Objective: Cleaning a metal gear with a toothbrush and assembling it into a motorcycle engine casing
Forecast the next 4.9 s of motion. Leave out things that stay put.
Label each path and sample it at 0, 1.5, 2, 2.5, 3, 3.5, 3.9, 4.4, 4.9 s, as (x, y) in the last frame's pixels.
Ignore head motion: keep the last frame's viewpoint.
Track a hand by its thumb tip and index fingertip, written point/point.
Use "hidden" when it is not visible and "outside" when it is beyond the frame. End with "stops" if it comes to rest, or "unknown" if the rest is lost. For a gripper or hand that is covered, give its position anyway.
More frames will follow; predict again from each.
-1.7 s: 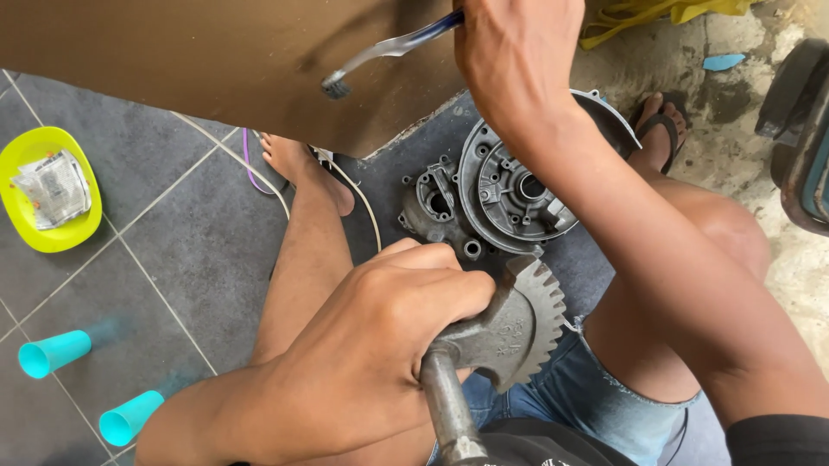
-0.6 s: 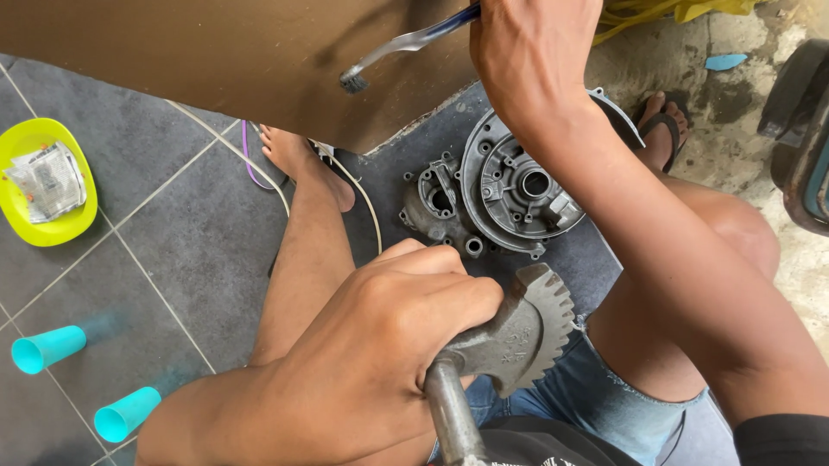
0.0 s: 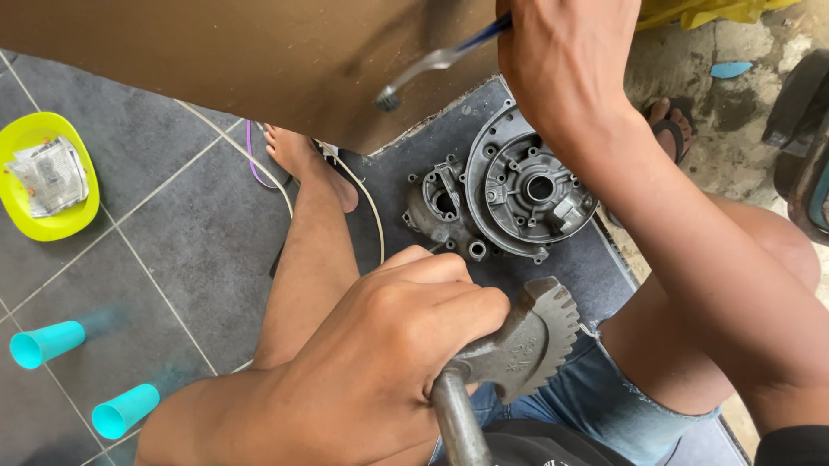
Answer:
metal sector gear with shaft: (509, 356) (507, 300) (493, 302) (493, 299) (497, 292) (496, 290) (500, 286) (507, 301) (509, 307)
blue and clear toothbrush: (456, 53) (656, 186) (640, 207) (615, 246) (636, 105) (651, 165) (656, 165) (626, 187) (582, 256)
left hand: (467, 374)/(434, 359) (441, 320)/(445, 304) (444, 326)/(466, 322) (446, 318)/(431, 316) (440, 311)/(425, 305) (437, 310)/(427, 301) (446, 308)/(432, 300) (459, 316)/(454, 319) (464, 322)/(465, 322)
right hand: (553, 3)/(534, 7) (689, 197)/(704, 133) (698, 207)/(690, 168) (662, 207)/(674, 181) (656, 65)/(711, 79) (702, 115)/(709, 134) (683, 118)/(707, 135) (623, 143)/(644, 161) (576, 208)/(615, 213)

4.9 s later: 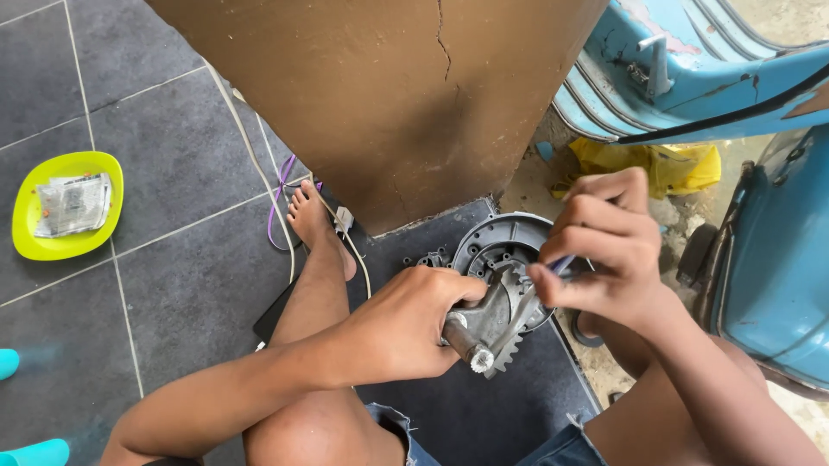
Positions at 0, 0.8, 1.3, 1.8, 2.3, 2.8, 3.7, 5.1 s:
blue and clear toothbrush: (536, 287) (532, 294) (534, 288) (560, 247) (532, 291) (544, 283) (563, 247) (526, 290)
left hand: (451, 338)/(453, 334) (450, 338)/(452, 335) (450, 339)/(452, 337) (448, 337)/(466, 341) (446, 339)/(455, 338) (451, 349)/(455, 345) (453, 350)/(464, 350) (458, 346)/(453, 341)
right hand: (533, 252)/(557, 264) (524, 259)/(549, 265) (528, 254)/(543, 261) (560, 221)/(569, 233) (536, 243)/(547, 256) (550, 238)/(558, 252) (563, 219)/(572, 230) (522, 246)/(537, 260)

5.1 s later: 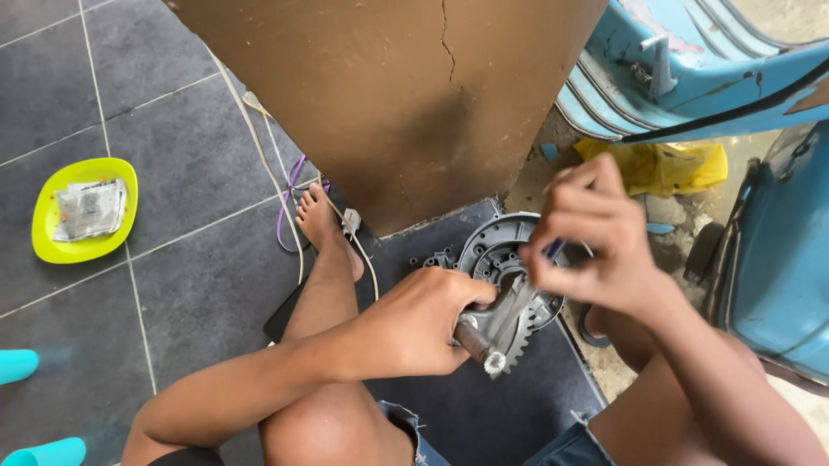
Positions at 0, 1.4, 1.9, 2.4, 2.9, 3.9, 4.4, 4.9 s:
blue and clear toothbrush: (531, 282) (547, 270) (524, 279) (562, 252) (544, 280) (541, 272) (525, 297) (557, 250)
right hand: (526, 239)/(542, 253) (546, 234)/(554, 249) (527, 236)/(535, 255) (551, 213)/(574, 230) (535, 243)/(559, 255) (533, 239)/(557, 251) (516, 258)/(542, 270) (543, 219)/(568, 237)

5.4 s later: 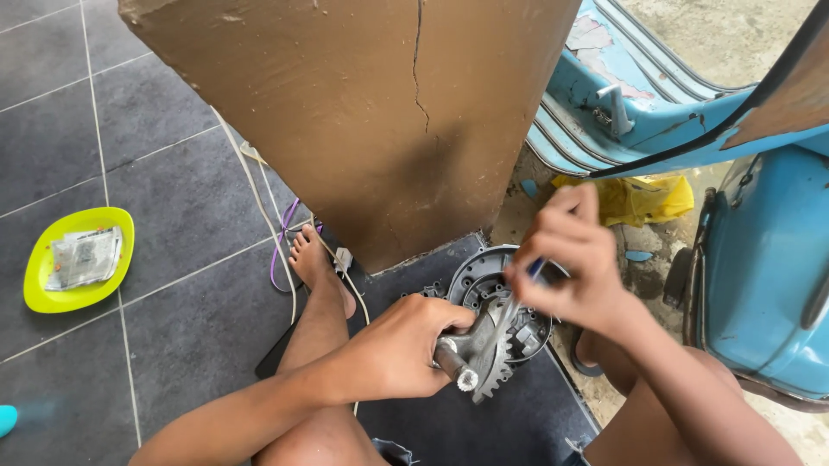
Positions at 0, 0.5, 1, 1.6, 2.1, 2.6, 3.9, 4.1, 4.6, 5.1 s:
blue and clear toothbrush: (514, 300) (509, 321) (542, 294) (519, 323) (529, 323) (554, 285) (520, 316) (553, 273) (535, 289) (511, 328)
right hand: (509, 266)/(521, 276) (508, 278)/(518, 295) (539, 254)/(551, 268) (523, 279)/(528, 289) (529, 277)/(540, 284) (552, 250)/(565, 263) (517, 273)/(526, 282) (552, 240)/(559, 253) (536, 248)/(547, 261) (508, 283)/(521, 291)

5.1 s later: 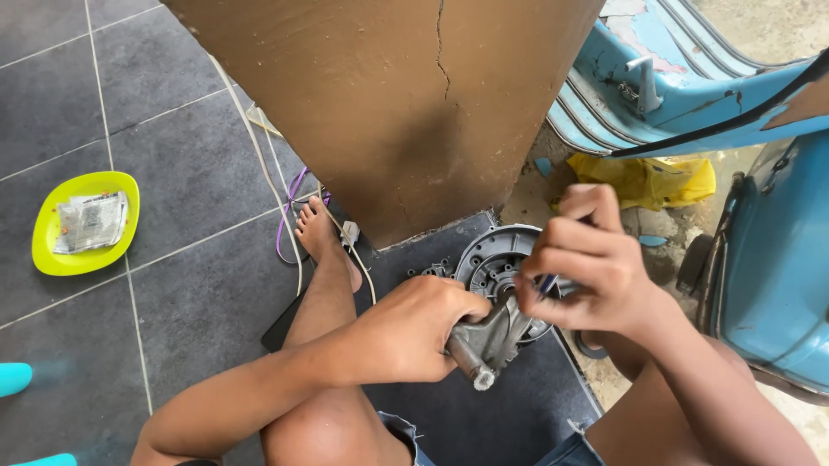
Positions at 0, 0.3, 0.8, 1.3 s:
blue and clear toothbrush: (526, 311) (550, 282) (523, 308) (540, 299)
left hand: (455, 350)/(454, 340) (453, 346)/(452, 335) (453, 340)/(458, 334) (453, 343)/(471, 341)
right hand: (524, 264)/(538, 273) (537, 251)/(562, 257) (509, 283)/(532, 279) (525, 272)/(554, 265)

